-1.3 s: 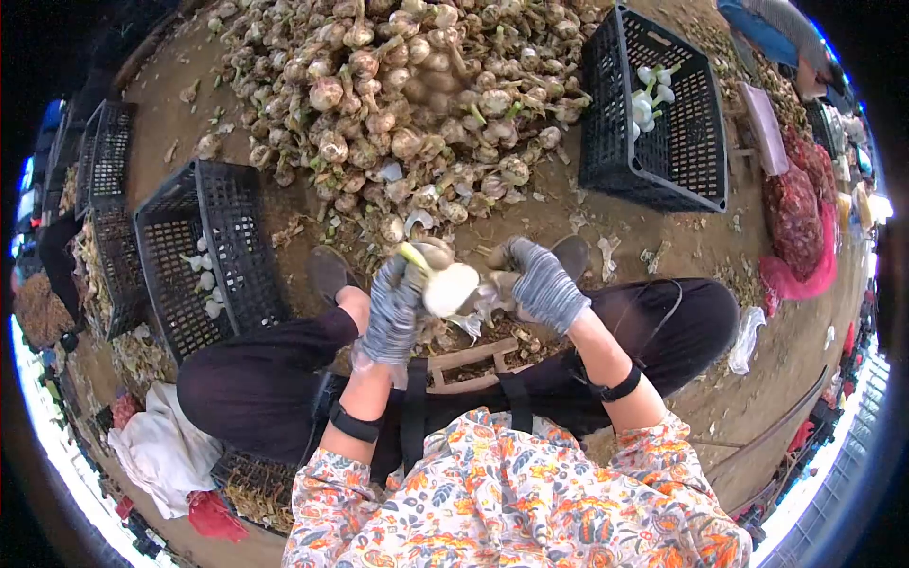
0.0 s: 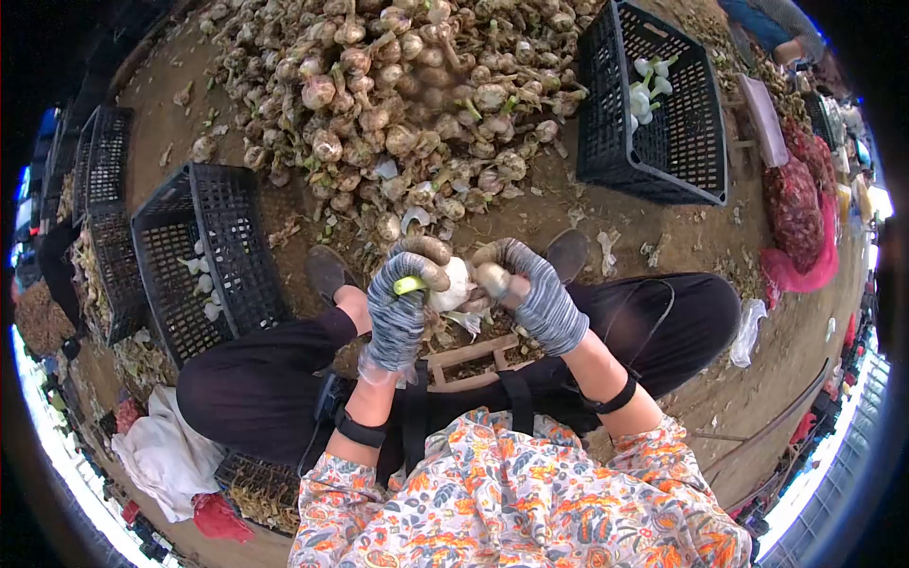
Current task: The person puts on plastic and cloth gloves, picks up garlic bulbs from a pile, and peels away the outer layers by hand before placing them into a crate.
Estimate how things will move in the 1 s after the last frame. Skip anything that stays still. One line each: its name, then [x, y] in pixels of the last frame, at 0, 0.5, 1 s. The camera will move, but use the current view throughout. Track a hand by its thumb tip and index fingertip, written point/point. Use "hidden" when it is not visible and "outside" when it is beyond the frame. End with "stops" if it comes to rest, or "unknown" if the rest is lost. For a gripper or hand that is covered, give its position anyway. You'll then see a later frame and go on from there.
white garlic bulb with green stem: [449, 285] [410, 275] [477, 257]
left hand: [443, 281]/[440, 282] [383, 253]/[387, 248] [456, 237]/[454, 227]
right hand: [478, 283]/[472, 264] [491, 272]/[491, 252] [492, 227]/[485, 221]

